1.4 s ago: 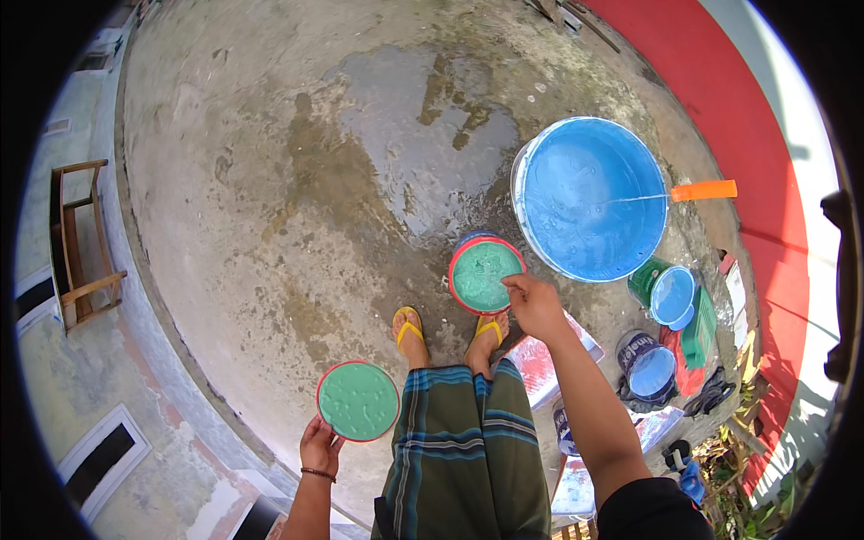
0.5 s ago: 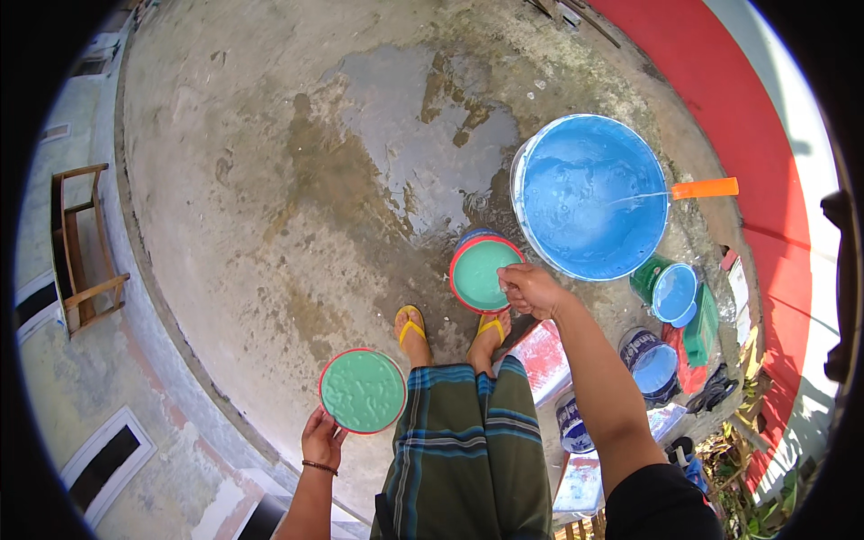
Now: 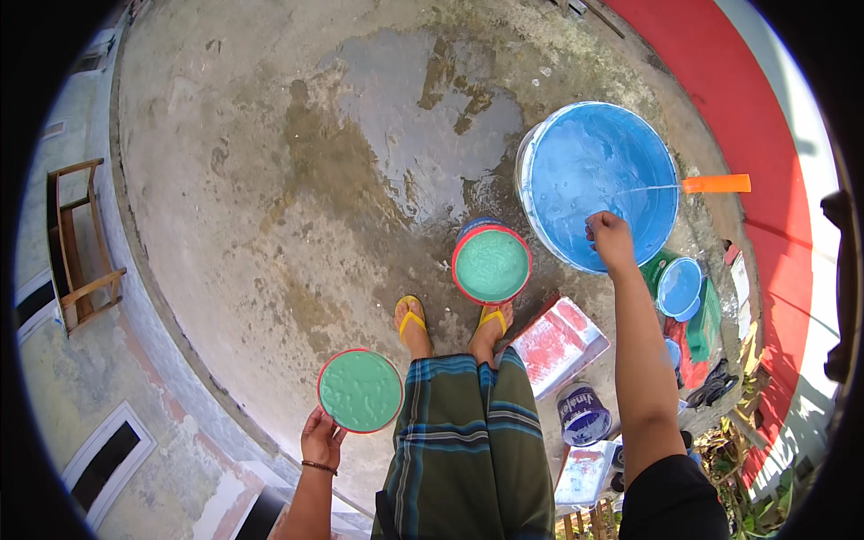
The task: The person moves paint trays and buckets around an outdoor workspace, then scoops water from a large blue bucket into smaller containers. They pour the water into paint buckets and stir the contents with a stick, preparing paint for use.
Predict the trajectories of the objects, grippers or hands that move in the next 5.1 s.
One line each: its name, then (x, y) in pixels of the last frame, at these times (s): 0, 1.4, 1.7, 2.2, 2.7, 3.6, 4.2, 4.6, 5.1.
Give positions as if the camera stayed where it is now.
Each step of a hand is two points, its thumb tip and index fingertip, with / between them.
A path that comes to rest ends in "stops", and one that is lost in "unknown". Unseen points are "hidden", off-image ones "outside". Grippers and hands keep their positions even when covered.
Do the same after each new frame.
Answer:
right hand: (589, 221)/(585, 227) (587, 210)/(585, 219) (557, 226)/(556, 243) (530, 270)/(524, 262) (580, 214)/(579, 224) (566, 253)/(561, 248) (571, 217)/(565, 237) (493, 276)/(483, 274) (585, 217)/(589, 219)

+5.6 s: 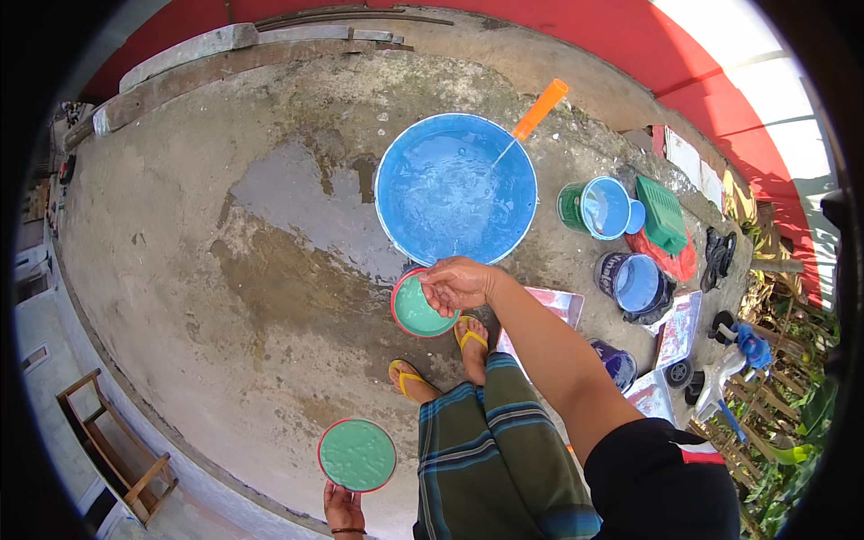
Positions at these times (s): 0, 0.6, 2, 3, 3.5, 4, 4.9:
red-rimmed lid coated in green paint: (356, 455) (349, 438) (347, 438) (343, 434) (344, 431) (312, 384) (552, 456)
left hand: (340, 488)/(331, 477) (327, 468)/(322, 456) (325, 467)/(320, 455) (322, 463)/(317, 451) (321, 461)/(315, 449) (273, 406)/(275, 388) (541, 463)/(553, 443)
right hand: (423, 279)/(431, 296) (473, 223)/(472, 221) (463, 214)/(467, 225) (468, 220)/(474, 224) (425, 261)/(443, 278) (492, 385)/(490, 381) outside

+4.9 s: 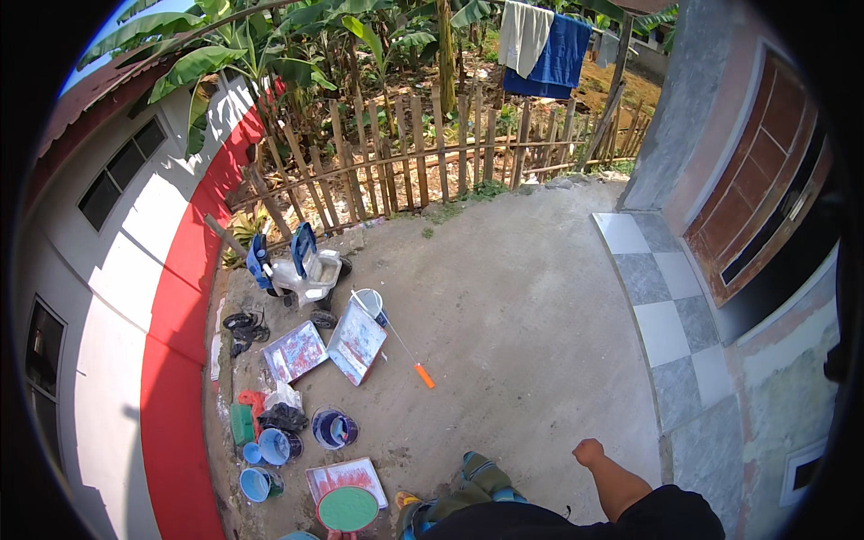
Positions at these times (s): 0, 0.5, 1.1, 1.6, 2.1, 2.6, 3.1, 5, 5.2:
red-rimmed lid coated in green paint: (347, 509) (352, 445) (379, 472) outside outside (344, 519) (307, 477) (292, 445) (287, 443)
left hand: (336, 532)/(330, 523) (346, 464)/(339, 463) (399, 494)/(391, 498) outside outside outside (325, 505)/(320, 507) (389, 499)/(397, 498) (391, 499)/(398, 499)
right hand: (576, 453)/(580, 454) (578, 419)/(577, 418) (494, 272)/(494, 273) (386, 408)/(388, 407) (381, 429)/(383, 428) (395, 363)/(398, 363) (295, 422)/(303, 430) (298, 428)/(300, 428) (292, 426)/(293, 426)

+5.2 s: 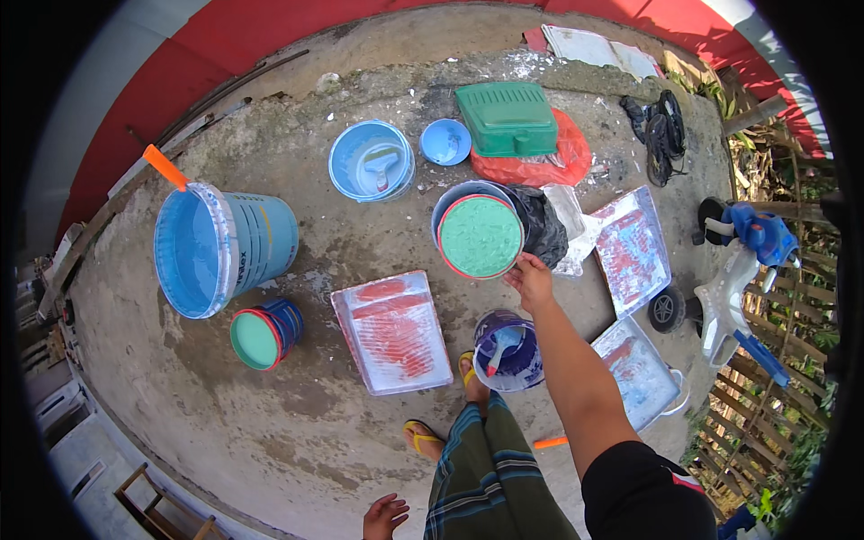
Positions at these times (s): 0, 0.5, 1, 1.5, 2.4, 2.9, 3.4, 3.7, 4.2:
red-rimmed lid coated in green paint: (481, 236) (476, 224) (427, 338) (414, 359) stops
white bucket with blue label: (678, 393) (678, 393) (678, 393) (678, 393) (678, 393) (678, 393) (680, 390) (692, 439) (685, 487)
left hand: (394, 505)/(394, 497) (395, 505)/(395, 497) (400, 504)/(401, 495) (375, 516)/(373, 515) (398, 502)/(395, 498) (496, 498)/(486, 497) (480, 512)/(472, 509) (478, 520)/(472, 515) (453, 528)/(452, 524)
right hand: (519, 257)/(516, 255) (514, 248)/(510, 247) (461, 350)/(460, 347) (449, 380)/(448, 381) (612, 441)/(616, 438) (622, 426)/(626, 429) (648, 408)/(651, 407) (661, 438)/(660, 435) (666, 480)/(668, 474)

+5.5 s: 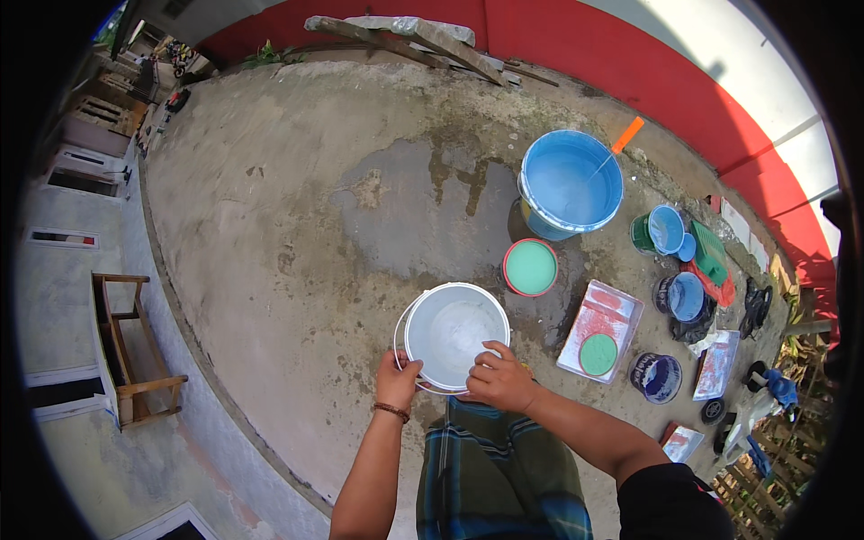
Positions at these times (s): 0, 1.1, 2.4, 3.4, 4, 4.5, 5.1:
white bucket with blue label: (456, 337) (495, 125) (506, 107) (466, 139) (475, 144) (479, 145) (506, 98)
left hand: (418, 358)/(412, 356) (461, 151)/(455, 148) (463, 137)/(461, 131) (432, 150)/(431, 139) (443, 151)/(446, 138) (446, 154)/(449, 143) (455, 119)/(447, 121)
right hand: (468, 393)/(476, 383) (481, 161)/(482, 165) (459, 158)/(461, 166) (516, 160)/(512, 161) (502, 163)/(493, 169) (571, 205)/(567, 207) (499, 125)/(506, 128)

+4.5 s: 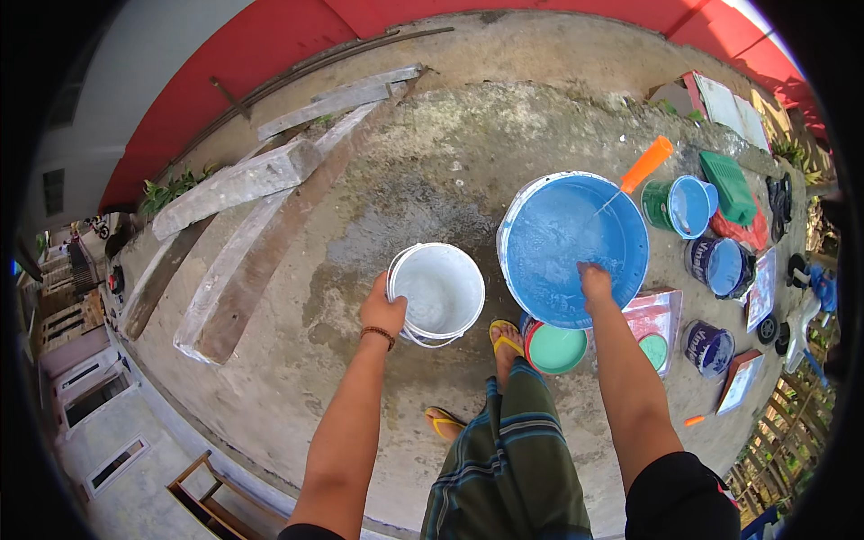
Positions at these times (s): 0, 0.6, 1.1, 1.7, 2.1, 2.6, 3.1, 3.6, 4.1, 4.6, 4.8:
white bucket with blue label: (435, 292) (442, 261) (510, 90) (439, 347) (425, 347) (319, 419) (338, 413) (365, 361) (347, 418) (358, 411) (352, 408)
left hand: (399, 300)/(391, 275) (381, 276)/(372, 269) (416, 414)/(417, 408) (422, 408)/(426, 402) (388, 450)/(392, 449) (346, 438)/(354, 435) (337, 436)/(335, 414) (278, 424)/(276, 410) (318, 420)/(319, 406) (325, 424)/(313, 398) (320, 424)/(309, 398)
right hand: (578, 261)/(573, 263) (448, 269)/(460, 261) (529, 93)/(542, 105) (457, 337)/(465, 325) (393, 353)/(399, 330) (302, 430)/(300, 411) (362, 458)/(349, 452) (425, 355)/(417, 355) (348, 466)/(349, 464) (396, 504)/(394, 496) (417, 460)/(419, 449)

